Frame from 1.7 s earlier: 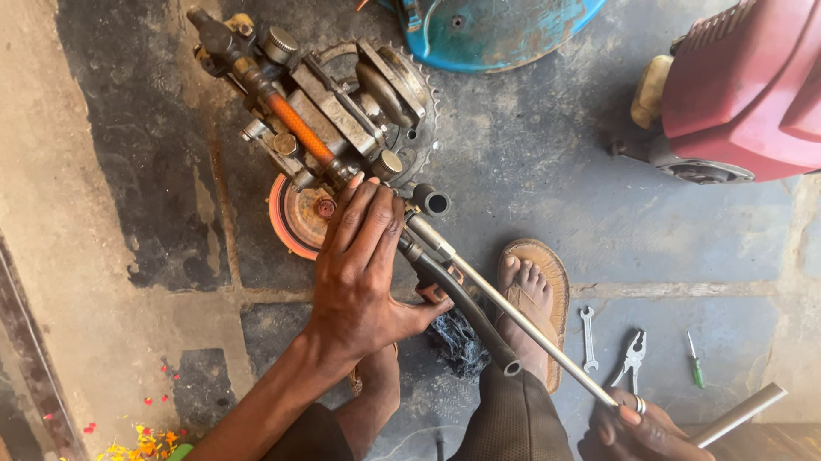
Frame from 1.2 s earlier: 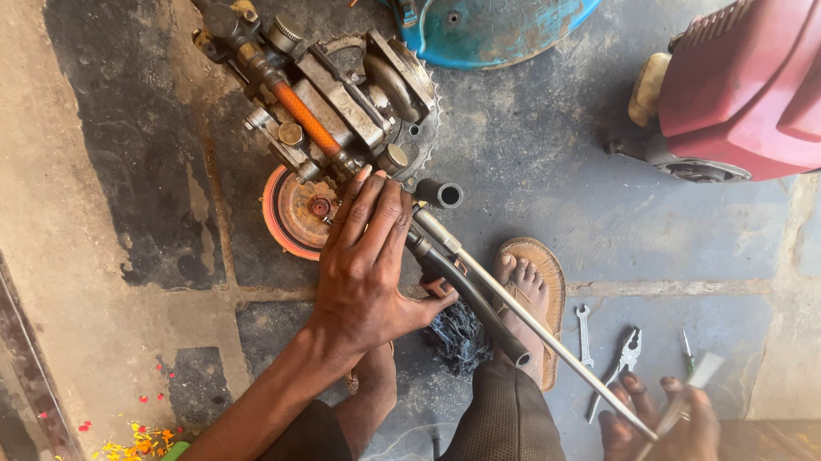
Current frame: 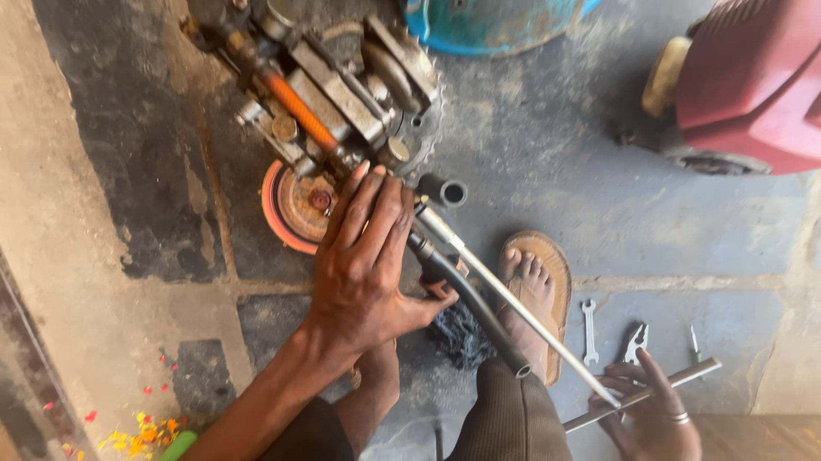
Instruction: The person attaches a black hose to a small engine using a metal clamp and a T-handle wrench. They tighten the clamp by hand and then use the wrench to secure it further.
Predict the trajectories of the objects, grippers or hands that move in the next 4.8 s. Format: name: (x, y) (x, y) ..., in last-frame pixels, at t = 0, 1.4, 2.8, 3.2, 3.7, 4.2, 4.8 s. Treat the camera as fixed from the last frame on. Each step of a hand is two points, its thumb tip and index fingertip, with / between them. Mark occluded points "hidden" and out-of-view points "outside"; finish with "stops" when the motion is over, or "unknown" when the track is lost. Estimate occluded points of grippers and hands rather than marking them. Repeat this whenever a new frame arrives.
small metal engine pump assembly with orange tube: (331, 109) (330, 110) (321, 111) (313, 113) (313, 110) (322, 109) (321, 107)
T-handle socket wrench: (523, 311) (538, 340) (600, 275) (590, 273) stops
short black rubber hose: (443, 190) (437, 192) (431, 193) (429, 200) (427, 196) (438, 197) (441, 189)
left hand: (446, 272)/(405, 190) (450, 277)/(401, 195) (439, 277)/(397, 197) (445, 294)/(391, 206) (435, 295)/(390, 200) (449, 280)/(398, 195) (451, 276)/(404, 190)
right hand: (608, 407)/(635, 350) (632, 410)/(597, 437) (606, 368)/(617, 332) (517, 305)/(511, 275) (459, 253)/(449, 243) (441, 236)/(439, 222) (434, 223)/(434, 209)

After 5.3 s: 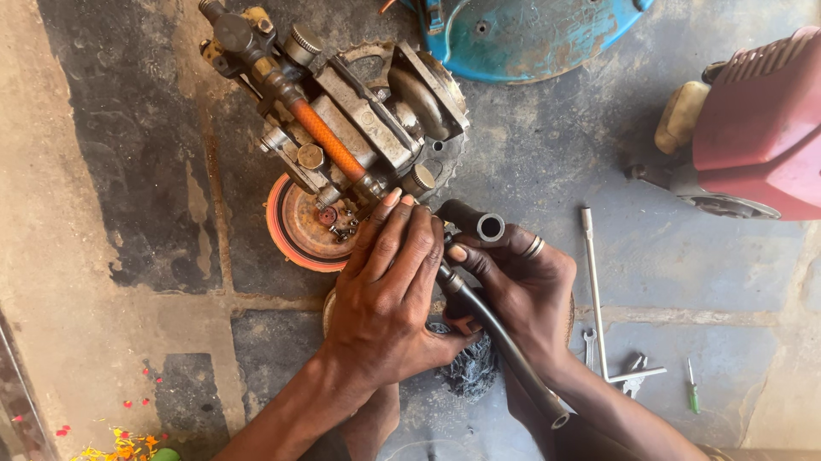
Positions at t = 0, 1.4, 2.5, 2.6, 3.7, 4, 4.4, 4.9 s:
short black rubber hose: (472, 220) (481, 240) (484, 243) (484, 251) (487, 261) (487, 257) (480, 242) (487, 240)
left hand: (476, 317)/(433, 221) (476, 332)/(424, 228) (471, 342)/(437, 230) (465, 349)/(440, 236) (461, 353)/(414, 222) (463, 355)/(413, 219) (468, 358)/(416, 217) (473, 349)/(422, 224)
right hand: (462, 256)/(465, 239) (453, 235)/(445, 215) (459, 250)/(437, 224) (461, 253)/(436, 223) (445, 253)/(435, 225) (438, 247)/(436, 223) (434, 250)/(441, 220) (440, 242)/(446, 228)

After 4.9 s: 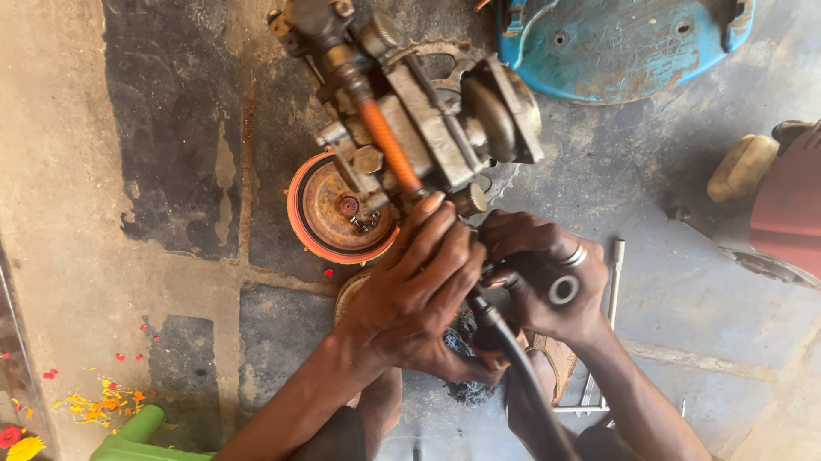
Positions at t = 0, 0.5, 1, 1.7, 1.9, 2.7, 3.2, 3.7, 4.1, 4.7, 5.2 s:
small metal engine pump assembly with orange tube: (413, 131) (420, 130) (419, 132) (418, 135) (416, 134) (401, 134) (393, 133) (401, 131) stops
short black rubber hose: (545, 278) (548, 274) (528, 256) (529, 255) (527, 254) (516, 246) (513, 242) (520, 244) (518, 241) (527, 246) (518, 242)
left hand: (505, 388)/(473, 244) (501, 384)/(472, 242) (507, 386)/(477, 245) (512, 379)/(479, 247) (510, 373)/(478, 250) (513, 356)/(476, 239) (511, 342)/(470, 238) (509, 363)/(470, 239) (509, 373)/(470, 243) (512, 353)/(473, 240) (516, 348)/(475, 235)
right hand: (492, 270)/(501, 255) (494, 269)/(500, 251) (500, 275)/(518, 264) (498, 282)/(495, 256) (503, 274)/(506, 260) (495, 270)/(477, 260) (492, 276)/(482, 269) (498, 279)/(502, 243) (495, 282)/(498, 244) (498, 274)/(504, 252) (495, 268)/(484, 242)

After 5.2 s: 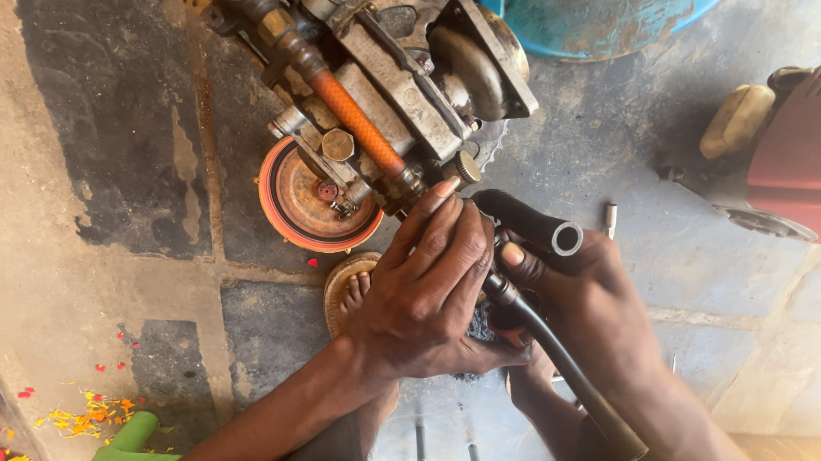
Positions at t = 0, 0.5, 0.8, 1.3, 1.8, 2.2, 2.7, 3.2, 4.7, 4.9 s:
small metal engine pump assembly with orange tube: (387, 105) (391, 104) (390, 104) (389, 108) (385, 109) (390, 114) (414, 113) (412, 105) (416, 87) (420, 84)
short black rubber hose: (529, 222) (535, 223) (534, 223) (533, 222) (531, 221) (538, 255) (543, 277) (532, 276) (530, 266) (533, 265)
left hand: (537, 337)/(483, 219) (538, 340)/(486, 222) (539, 351)/(482, 219) (534, 353)/(479, 220) (529, 352)/(476, 223) (520, 368)/(475, 237) (484, 373)/(477, 255) (480, 365)/(481, 274) (456, 359)/(451, 246) (452, 382)/(462, 205)
right hand: (506, 253)/(490, 223) (505, 261)/(500, 231) (502, 260)/(505, 219) (517, 260)/(515, 231) (515, 242)/(512, 238) (492, 248)/(495, 217) (485, 257)/(499, 232) (475, 257)/(481, 225) (481, 240)/(479, 215) (483, 240)/(477, 215)

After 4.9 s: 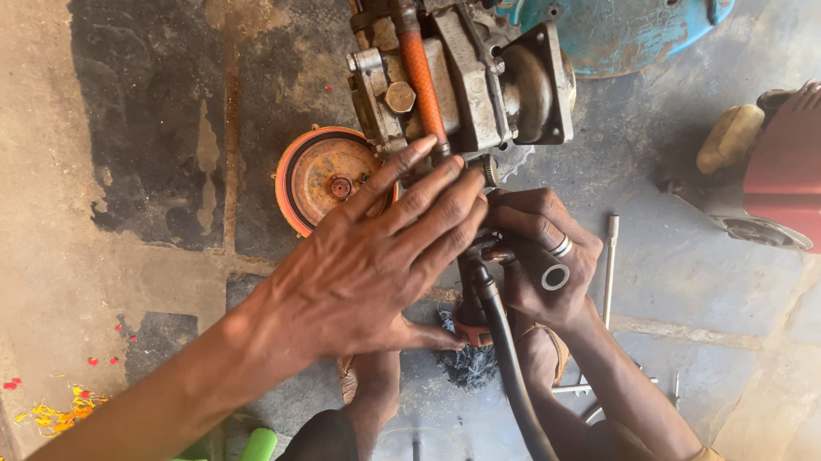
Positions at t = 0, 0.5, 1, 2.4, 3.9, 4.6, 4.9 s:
small metal engine pump assembly with orange tube: (449, 92) (432, 89) (427, 88) (410, 83) (411, 93) (392, 116) (393, 109)
T-handle socket wrench: (608, 292) (608, 292) (608, 292) (608, 292) (608, 292) (659, 404) (644, 448)
short black rubber hose: (539, 262) (537, 255) (542, 247) (537, 211) (516, 210) (497, 225) (498, 220)
left hand: (463, 367)/(479, 202) (475, 364)/(468, 197) (488, 358)/(471, 209) (502, 338)/(474, 197) (498, 348)/(466, 204) (478, 348)/(452, 218) (481, 346)/(455, 214)
right hand: (493, 240)/(490, 214) (484, 237)/(487, 211) (478, 237)/(491, 214) (488, 236)/(500, 203) (562, 378)/(575, 365) (613, 409)/(623, 397) (617, 447)/(598, 414)

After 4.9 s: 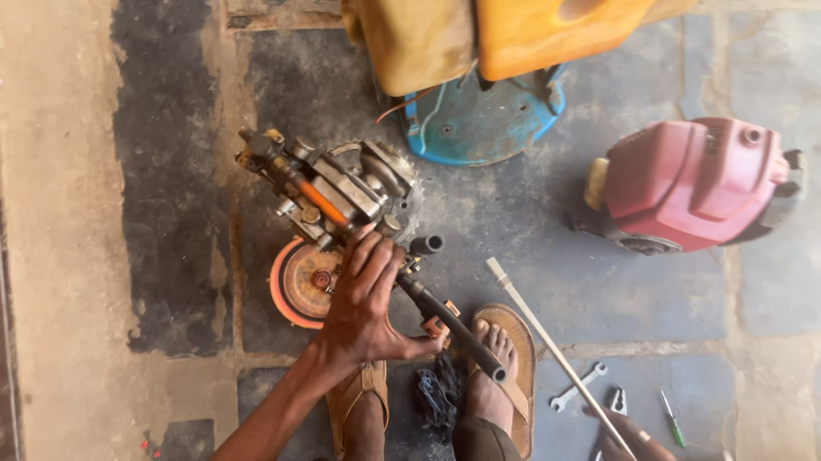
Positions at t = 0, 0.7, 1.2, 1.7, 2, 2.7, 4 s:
T-handle socket wrench: (564, 365) (532, 338) (519, 323) (519, 318) (523, 306) (518, 318) (512, 327)
right hand: (613, 429)/(589, 405) (606, 418)/(605, 405) (598, 407)/(596, 391) (624, 407)/(621, 384) (647, 394)/(643, 363) (625, 394)/(619, 386) (620, 365)/(600, 370)

